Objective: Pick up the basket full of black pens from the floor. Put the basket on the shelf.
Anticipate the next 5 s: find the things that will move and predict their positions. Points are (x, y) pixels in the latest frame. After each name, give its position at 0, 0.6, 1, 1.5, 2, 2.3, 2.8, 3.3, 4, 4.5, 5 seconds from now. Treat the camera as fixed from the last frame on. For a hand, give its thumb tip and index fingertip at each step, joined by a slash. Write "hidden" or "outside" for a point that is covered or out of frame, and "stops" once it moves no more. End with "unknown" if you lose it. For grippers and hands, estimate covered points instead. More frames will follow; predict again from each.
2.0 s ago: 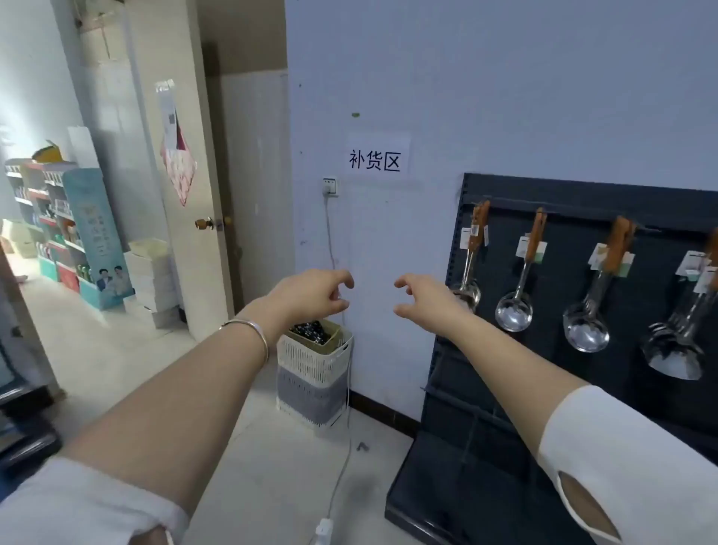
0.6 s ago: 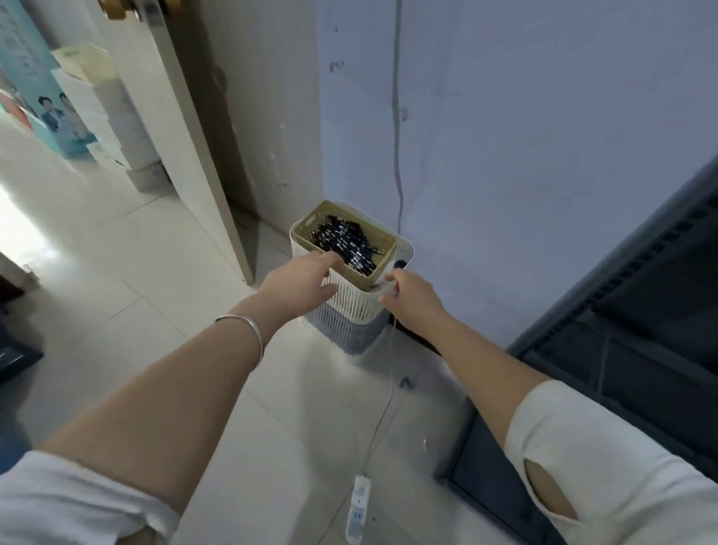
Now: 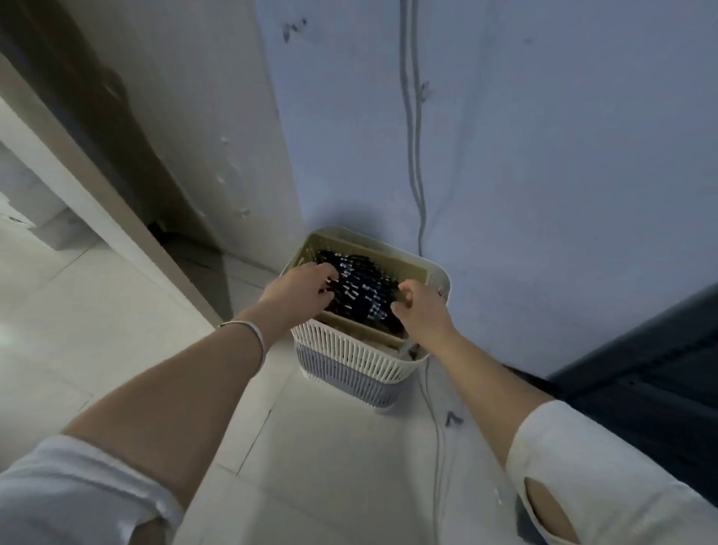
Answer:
yellow perforated basket of black pens: (359, 292) (356, 290) (361, 290) (403, 292) (526, 503) outside hidden hidden hidden hidden hidden
left hand: (329, 287)/(337, 273) (322, 280)/(321, 264) (317, 279)/(312, 266) (326, 250)/(326, 229) (412, 410)/(405, 366) outside unknown
right hand: (392, 301)/(398, 283) (412, 290)/(433, 277) (422, 297)/(420, 297) (487, 312)/(479, 314) outside unknown

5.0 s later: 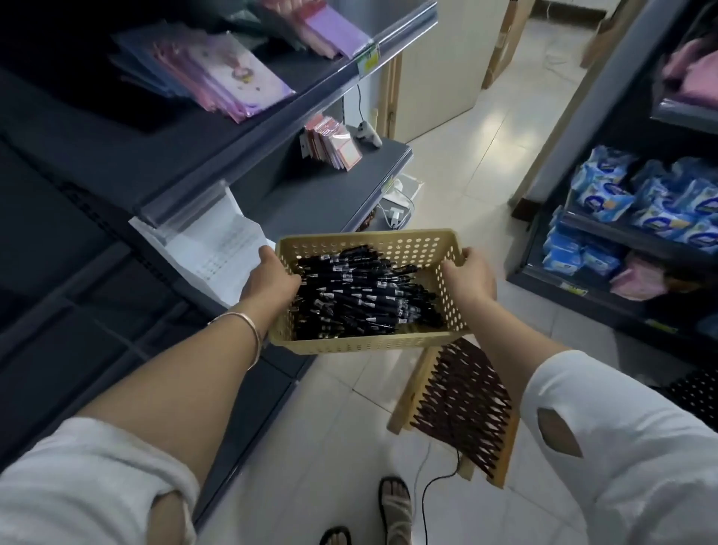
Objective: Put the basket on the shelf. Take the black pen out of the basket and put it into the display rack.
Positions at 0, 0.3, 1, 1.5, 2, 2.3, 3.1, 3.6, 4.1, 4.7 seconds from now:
yellow perforated basket of black pens: (368, 292) (375, 246) (366, 189) (352, 183) (340, 198) (341, 211) (334, 199) (325, 203) stops
left hand: (296, 273)/(277, 260) (305, 238)/(290, 226) (312, 185)/(299, 176) (306, 187)/(291, 184) (293, 209)/(278, 204) (291, 225)/(273, 218) (279, 197)/(273, 206) (271, 203)/(260, 213) (292, 193)/(278, 194) (298, 198)/(293, 194)
right hand: (449, 259)/(455, 255) (442, 217)/(449, 212) (420, 168)/(425, 165) (393, 158)/(393, 155) (375, 170)/(373, 169) (378, 182)/(376, 178) (350, 163)/(348, 162) (334, 168)/(332, 169) (331, 170)/(330, 162) (308, 198)/(296, 191)

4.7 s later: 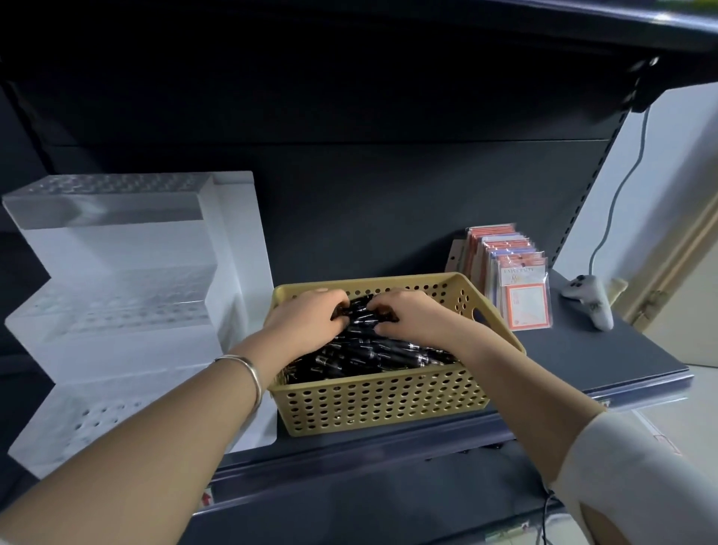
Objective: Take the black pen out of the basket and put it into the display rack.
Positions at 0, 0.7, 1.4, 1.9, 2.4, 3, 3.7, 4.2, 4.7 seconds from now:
black click pen: hidden hidden (367, 303) (342, 280) (368, 271) (276, 228) (195, 229) (183, 241) (183, 242)
black click pen: hidden hidden (360, 305) (335, 285) (348, 286) (216, 246) (71, 245) (95, 247) (105, 252)
left hand: (350, 311)/(352, 301) (348, 327)/(349, 313) (360, 308)/(358, 295) (339, 293)/(336, 291) (357, 286)/(349, 300) (232, 235)/(237, 223) (92, 227)/(90, 225) (110, 225)/(114, 224) (121, 229)/(124, 223)
right hand: (373, 325)/(364, 301) (361, 327)/(361, 319) (366, 335)/(364, 326) (377, 286)/(378, 289) (370, 257)/(367, 261) (284, 209)/(278, 212) (194, 215)/(202, 224) (186, 237)/(201, 248) (197, 239)/(202, 257)

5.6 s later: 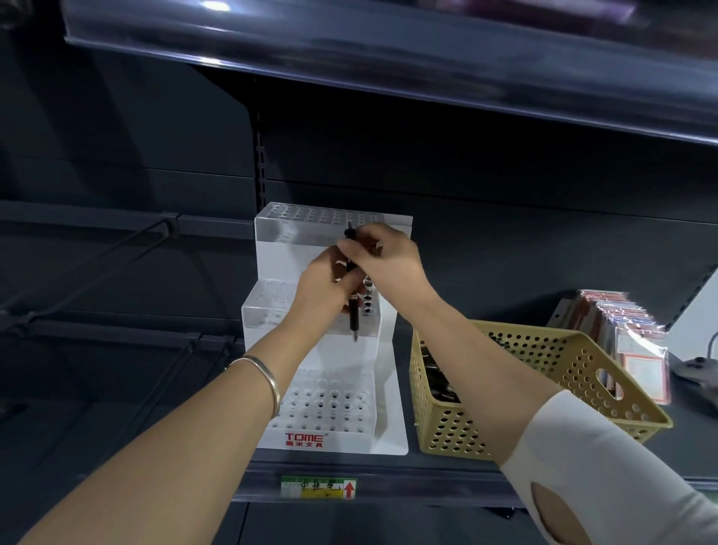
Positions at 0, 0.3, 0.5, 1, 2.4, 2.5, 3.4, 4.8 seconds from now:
black click pen: (352, 281) (359, 254) (370, 234) (359, 252) (358, 272) stops
left hand: (361, 265)/(359, 258) (358, 271)/(356, 264) (339, 256)/(346, 251) (333, 262)/(343, 254) (439, 297)/(444, 296) (464, 318)/(468, 315) (512, 399)/(514, 365) (487, 327)/(479, 339)
right hand: (343, 236)/(345, 244) (361, 220)/(364, 230) (370, 203)/(375, 214) (358, 225)/(366, 235) (466, 309)/(461, 310) (481, 333)/(478, 334) (557, 410)/(536, 402) (528, 324)/(534, 312)

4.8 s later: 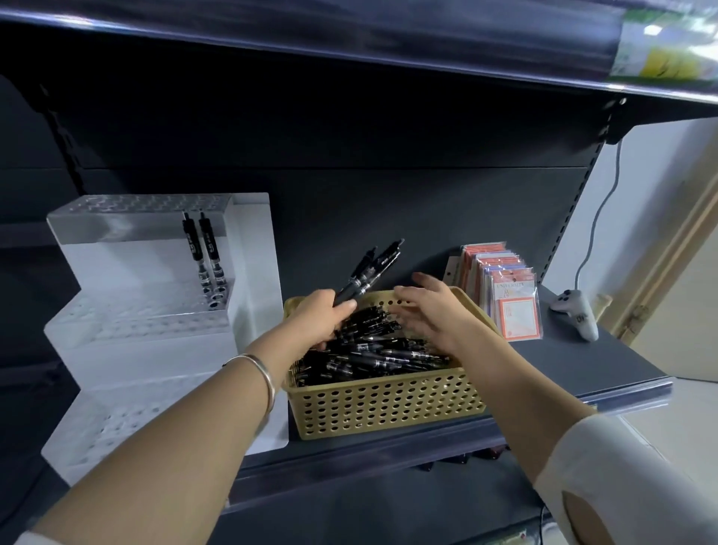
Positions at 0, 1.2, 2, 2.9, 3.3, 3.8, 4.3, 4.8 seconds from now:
black click pen: (366, 279) (225, 250) (160, 247) (165, 258) (147, 270) stops
black click pen: (350, 285) (194, 275) hidden hidden (115, 260) (133, 248) (136, 234) (145, 259)
black click pen: (372, 270) (209, 221) (137, 221) (125, 221) (102, 210) (117, 215) (76, 227) (70, 235)
left hand: (354, 299)/(346, 313) (218, 268)/(223, 282) (147, 262)/(157, 269) (145, 262)/(154, 269) (137, 246)/(161, 262) (139, 258)/(153, 270) (104, 252)/(95, 277) (92, 266)/(96, 276)
right hand: (394, 289)/(406, 275) (245, 223)/(246, 229) (159, 220)/(183, 226) (164, 221)/(188, 220) (150, 208)/(161, 217) (145, 213)/(153, 211) (148, 195)/(156, 202) (144, 226)/(172, 223)

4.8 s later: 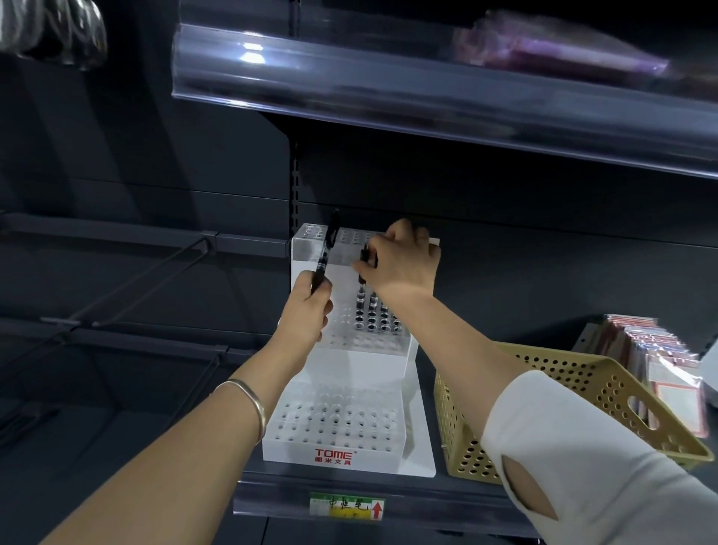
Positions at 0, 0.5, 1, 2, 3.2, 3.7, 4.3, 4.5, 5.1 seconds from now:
black click pen: (324, 257) (328, 255) (346, 254) (354, 259) (353, 282) stops
left hand: (328, 282)/(329, 290) (325, 280)/(330, 294) (347, 285)/(355, 297) (321, 287)/(332, 279) (350, 283)/(345, 292) (403, 310)/(404, 306) (515, 394)/(515, 386) (535, 415)/(531, 387) (537, 408)/(522, 388)
right hand: (359, 256)/(375, 255) (358, 252)/(371, 255) (348, 242)/(348, 242) (346, 235)/(352, 236) (351, 240)/(361, 246) (415, 298)/(416, 286) (558, 407)/(542, 393) (571, 416)/(556, 408) (574, 379)/(565, 387)

